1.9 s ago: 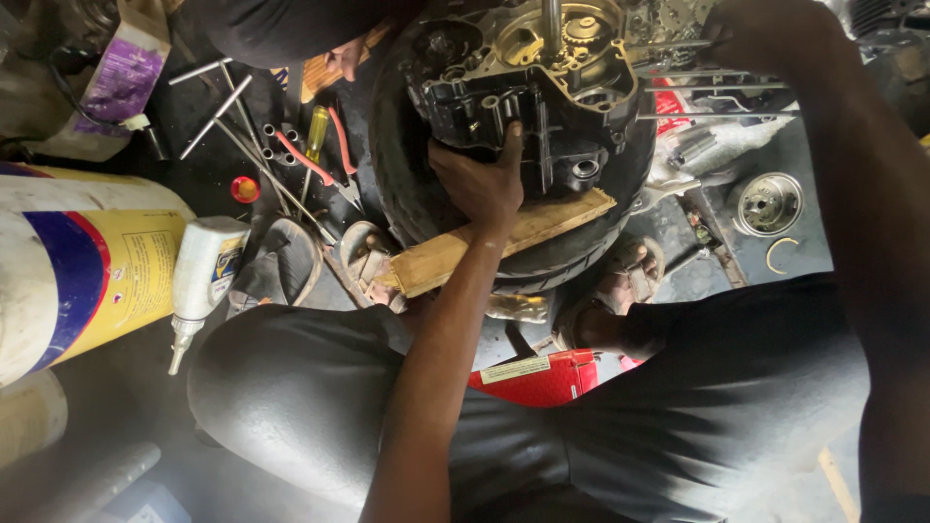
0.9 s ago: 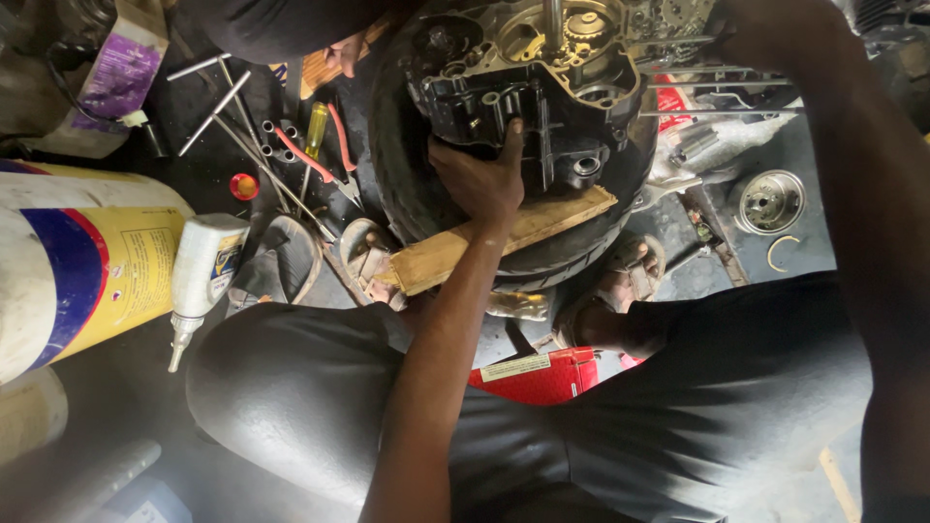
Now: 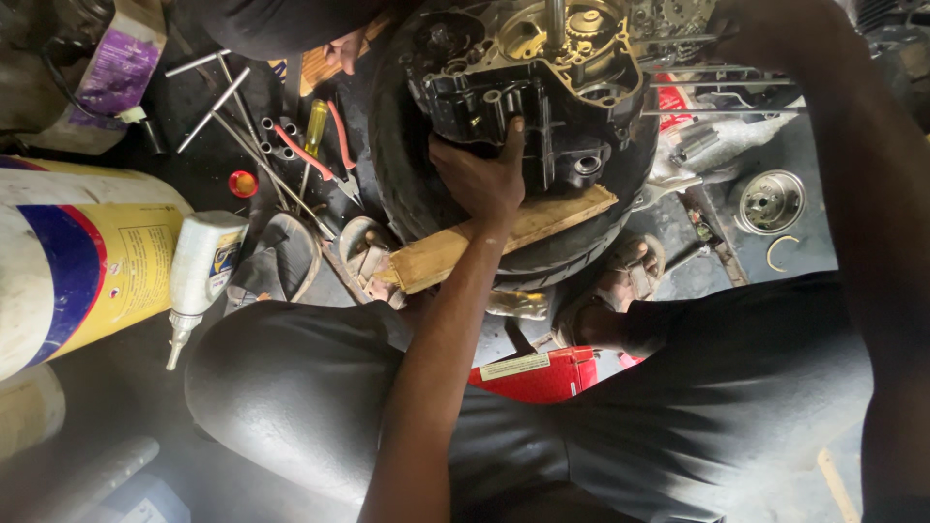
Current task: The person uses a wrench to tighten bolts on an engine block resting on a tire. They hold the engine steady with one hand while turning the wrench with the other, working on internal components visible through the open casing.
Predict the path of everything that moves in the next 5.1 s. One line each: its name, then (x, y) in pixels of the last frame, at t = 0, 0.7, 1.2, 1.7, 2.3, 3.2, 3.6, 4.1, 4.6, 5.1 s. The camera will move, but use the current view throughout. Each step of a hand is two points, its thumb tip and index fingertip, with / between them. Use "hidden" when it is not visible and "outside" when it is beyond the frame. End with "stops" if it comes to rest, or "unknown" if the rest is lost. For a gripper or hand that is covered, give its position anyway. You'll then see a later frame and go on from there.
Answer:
right hand: (707, 56)/(716, 30) (705, 59)/(715, 37) (707, 56)/(716, 38) (708, 50)/(712, 30) (695, 45)/(704, 31) (695, 51)/(699, 30) (695, 48)/(694, 35) (693, 50)/(697, 35) (695, 52)/(699, 27) (698, 54)/(703, 23)

